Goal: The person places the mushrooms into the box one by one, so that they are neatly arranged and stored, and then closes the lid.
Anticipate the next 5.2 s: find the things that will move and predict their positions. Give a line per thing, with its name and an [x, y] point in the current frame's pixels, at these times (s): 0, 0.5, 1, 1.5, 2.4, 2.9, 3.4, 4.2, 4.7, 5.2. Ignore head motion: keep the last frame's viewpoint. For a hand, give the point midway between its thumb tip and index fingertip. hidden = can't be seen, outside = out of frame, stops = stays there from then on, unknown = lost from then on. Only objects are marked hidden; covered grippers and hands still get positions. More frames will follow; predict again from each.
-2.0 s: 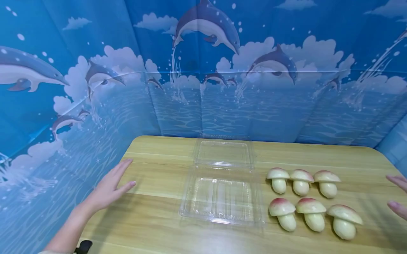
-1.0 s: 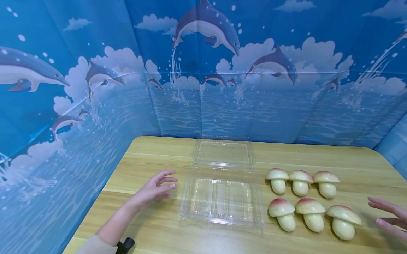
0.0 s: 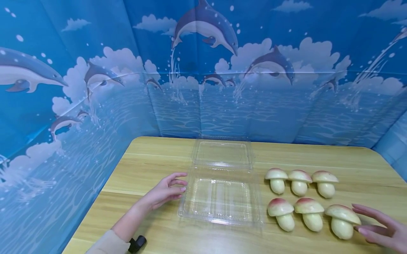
cream mushroom with pink-tinged cap: [342, 221] [342, 221] [340, 221] [340, 220] [340, 220] [342, 218] [344, 214] [337, 204] [323, 199] [304, 192]

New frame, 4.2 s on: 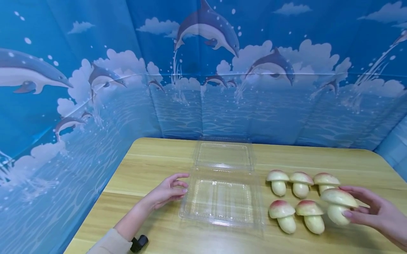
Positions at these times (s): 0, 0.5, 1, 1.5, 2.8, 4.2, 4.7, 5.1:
cream mushroom with pink-tinged cap: [339, 205] [324, 200] [306, 193] [285, 186] [238, 176] [211, 173] [206, 178] [205, 182]
right hand: [345, 198] [333, 191] [315, 186] [293, 181] [243, 171] [216, 169] [210, 174] [209, 179]

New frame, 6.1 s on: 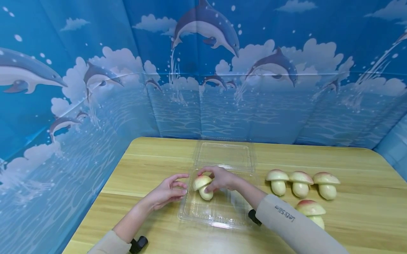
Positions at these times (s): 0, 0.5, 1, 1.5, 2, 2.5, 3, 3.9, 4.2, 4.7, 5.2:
right hand: [207, 184] [208, 180] [209, 180] [211, 179] [215, 177] [223, 171] [235, 169] [265, 174] [281, 177] [310, 183] [332, 196]

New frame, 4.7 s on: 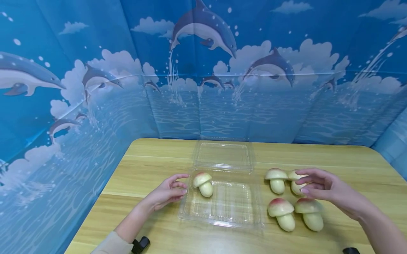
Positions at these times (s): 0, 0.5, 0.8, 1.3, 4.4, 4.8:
cream mushroom with red-topped cap: [310, 214] [310, 214] [310, 214] [310, 214] [316, 233] [309, 230]
left hand: [194, 184] [194, 184] [194, 184] [193, 185] [191, 191] unknown
right hand: [308, 181] [330, 194] [334, 201] unknown

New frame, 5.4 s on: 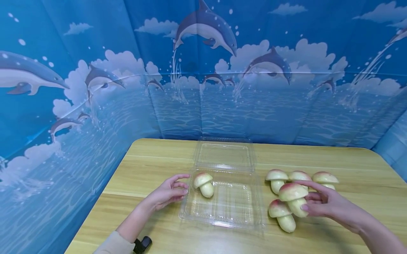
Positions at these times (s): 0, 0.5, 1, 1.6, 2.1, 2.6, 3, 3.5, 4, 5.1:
cream mushroom with red-topped cap: [295, 198] [282, 194] [270, 191] [256, 187] [245, 185] [237, 185] [230, 185] [226, 186] stops
right hand: [307, 192] [292, 188] [278, 185] [265, 182] [253, 180] [244, 180] [239, 181] [233, 182] stops

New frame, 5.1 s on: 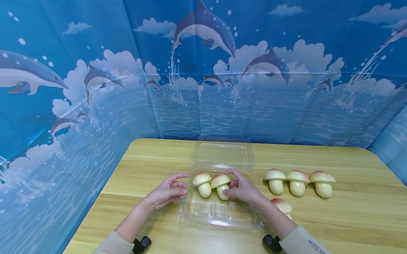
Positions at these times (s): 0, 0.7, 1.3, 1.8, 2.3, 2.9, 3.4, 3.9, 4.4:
right hand: [229, 183] [230, 182] [233, 182] [239, 181] [246, 180] [261, 181] [274, 185] [291, 190] [297, 199]

